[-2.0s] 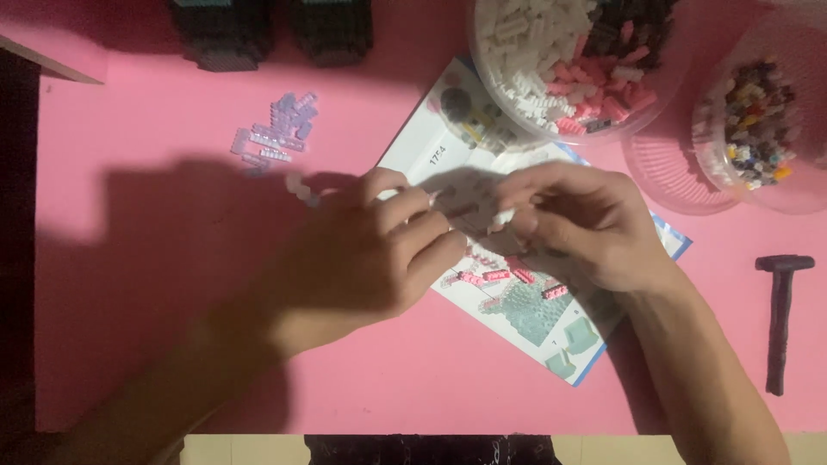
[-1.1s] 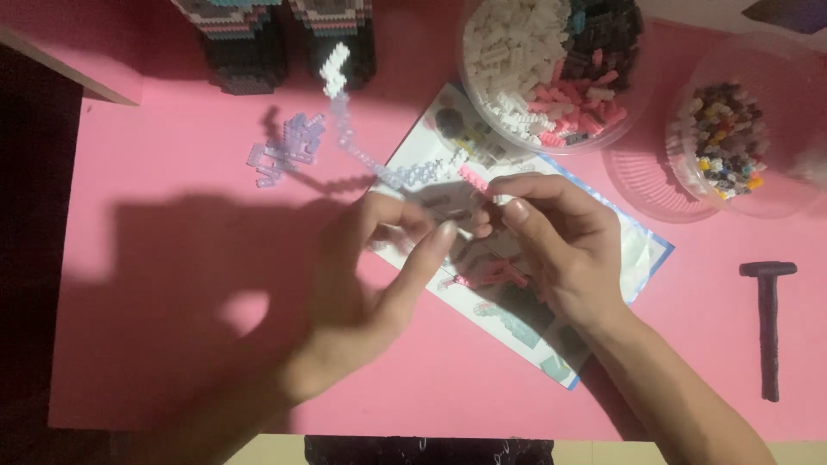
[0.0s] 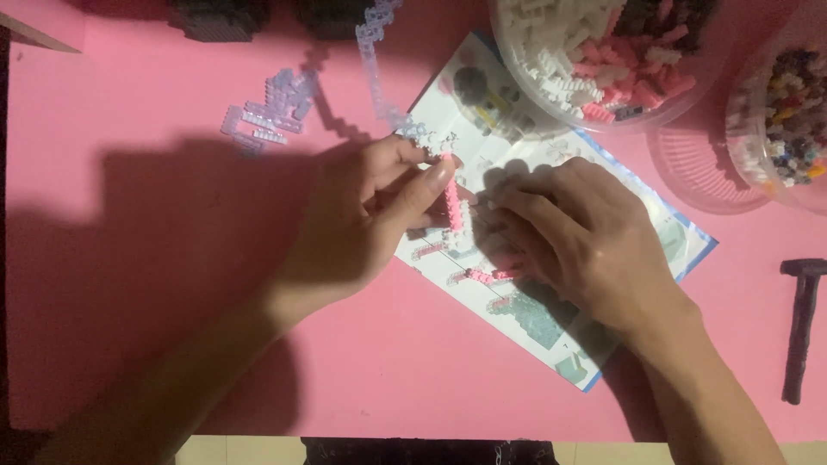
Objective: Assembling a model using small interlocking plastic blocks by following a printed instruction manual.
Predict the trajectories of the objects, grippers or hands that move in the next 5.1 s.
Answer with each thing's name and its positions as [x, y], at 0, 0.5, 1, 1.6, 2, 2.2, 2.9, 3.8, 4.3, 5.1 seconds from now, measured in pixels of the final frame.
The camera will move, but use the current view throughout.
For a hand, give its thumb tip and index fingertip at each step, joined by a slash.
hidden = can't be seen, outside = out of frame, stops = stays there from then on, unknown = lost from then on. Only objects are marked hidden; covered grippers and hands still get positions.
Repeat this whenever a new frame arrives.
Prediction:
pink, white and translucent lavender block model: [435, 143] [456, 184] [460, 179] [461, 179] [462, 177] stops
left hand: [442, 168]/[442, 191] [461, 213]/[464, 218] [458, 207]/[464, 210] [456, 207]/[467, 198] [456, 198]/[470, 209] [456, 198]/[463, 224] [453, 196]/[469, 215] [457, 192]/[471, 192] stops
right hand: [512, 229]/[509, 192] [514, 212]/[502, 208] [495, 219]/[486, 223] [493, 213]/[484, 217] [495, 210]/[485, 214] [494, 212]/[485, 214] [499, 211]/[493, 213] [494, 208]/[487, 218] [495, 212]/[490, 220] [496, 215]/[492, 219]

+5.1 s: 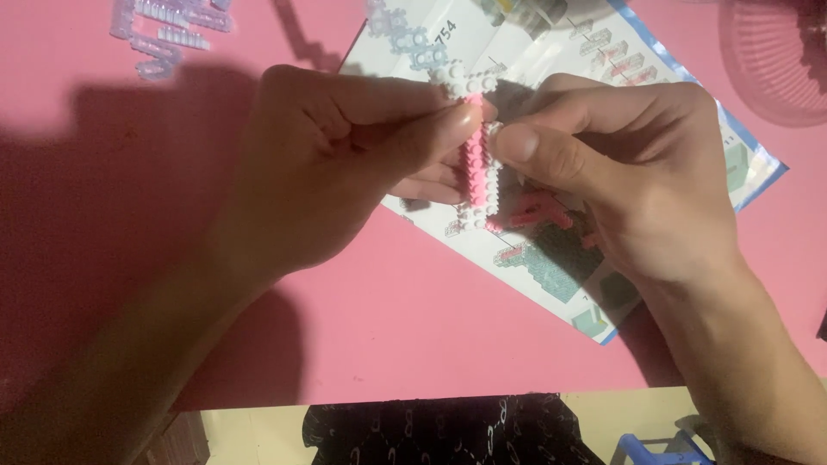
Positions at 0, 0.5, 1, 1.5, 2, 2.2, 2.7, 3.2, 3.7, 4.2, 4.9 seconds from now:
left hand: [454, 112]/[475, 112] [452, 111]/[471, 123] [456, 110]/[474, 136] [454, 113]/[472, 130] [453, 111]/[471, 124] [458, 110]/[482, 119] [461, 122]/[423, 196] [449, 106]/[467, 146] [455, 109]/[468, 156] [454, 109]/[460, 164] [447, 115]/[433, 189]

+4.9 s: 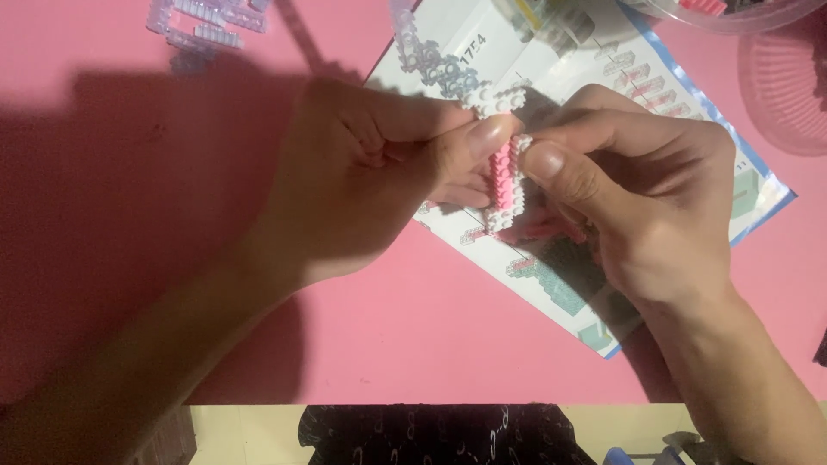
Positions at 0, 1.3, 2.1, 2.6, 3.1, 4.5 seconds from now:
pink, white and translucent lavender block model: [490, 99] [487, 103] [487, 108] [486, 114] [483, 110] [471, 98]
left hand: [480, 128]/[459, 199] [485, 131]/[464, 201] [483, 130]/[505, 143] [486, 147]/[499, 164] [501, 149]/[500, 149] [496, 132]/[490, 145]

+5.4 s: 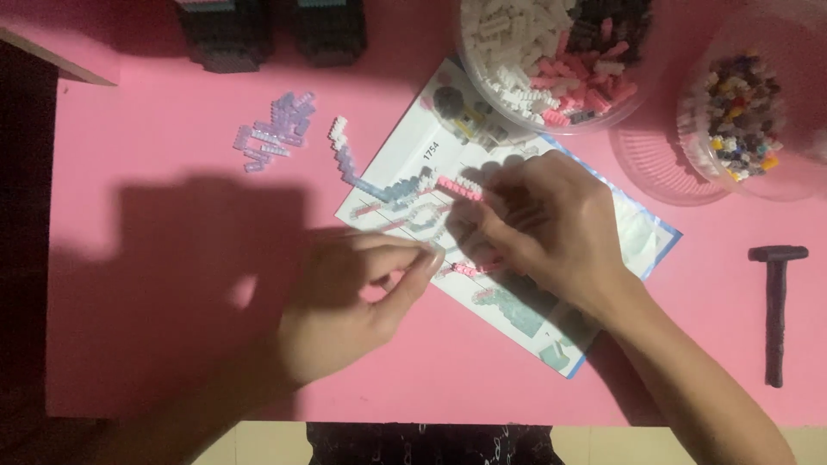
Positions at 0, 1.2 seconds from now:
pink, white and translucent lavender block model: [416, 185] [450, 191]
small black hammer: [777, 307] [648, 285]
left hand: [426, 272]/[410, 299] [439, 267]/[438, 184]
right hand: [485, 207]/[494, 180] [672, 327]/[690, 312]

